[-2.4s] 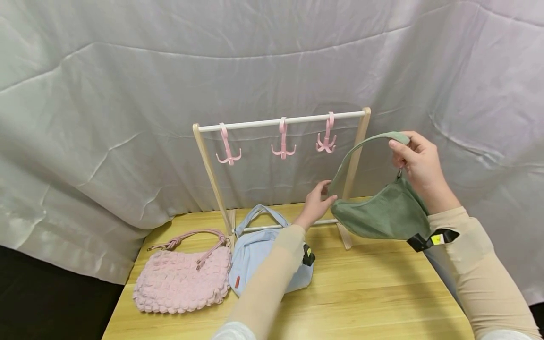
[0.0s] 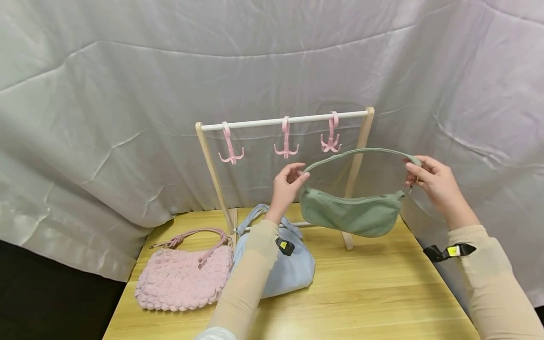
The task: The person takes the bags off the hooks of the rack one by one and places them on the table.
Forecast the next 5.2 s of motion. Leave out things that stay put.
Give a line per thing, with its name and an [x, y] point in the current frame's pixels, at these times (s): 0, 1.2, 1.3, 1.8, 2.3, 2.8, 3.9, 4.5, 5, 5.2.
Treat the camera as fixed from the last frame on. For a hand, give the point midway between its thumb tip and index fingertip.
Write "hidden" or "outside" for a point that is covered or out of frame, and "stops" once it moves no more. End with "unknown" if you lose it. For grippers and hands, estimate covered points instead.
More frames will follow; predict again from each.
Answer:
green shoulder bag: [352, 213] [359, 231] [360, 233] [366, 243] [369, 255] [368, 263] [363, 265] [358, 260] stops
left hand: [308, 170] [323, 197] [325, 201] [332, 216] [337, 228] [336, 239] [323, 233] [316, 229] [315, 225] [315, 223]
right hand: [408, 165] [415, 182] [416, 184] [420, 192] [422, 204] [418, 212] [403, 210] [394, 210] [388, 210] [384, 210]

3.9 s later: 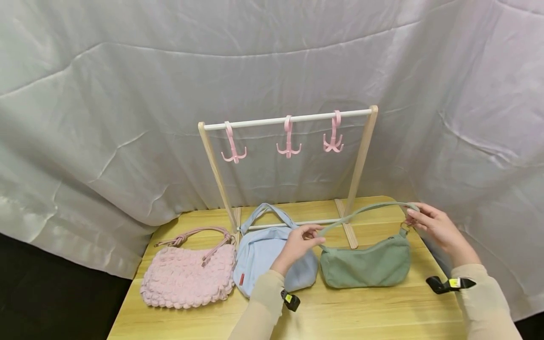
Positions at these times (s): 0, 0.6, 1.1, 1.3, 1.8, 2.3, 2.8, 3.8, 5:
green shoulder bag: [366, 265] [361, 261] [359, 259] [358, 259] [355, 257] [353, 256] [350, 256] [344, 257] [341, 258]
left hand: [325, 233] [319, 228] [318, 224] [318, 223] [317, 218] [313, 217] stops
right hand: [408, 210] [398, 210] [392, 210] [389, 210] [382, 209] [375, 208] [369, 208] [356, 214] [351, 218]

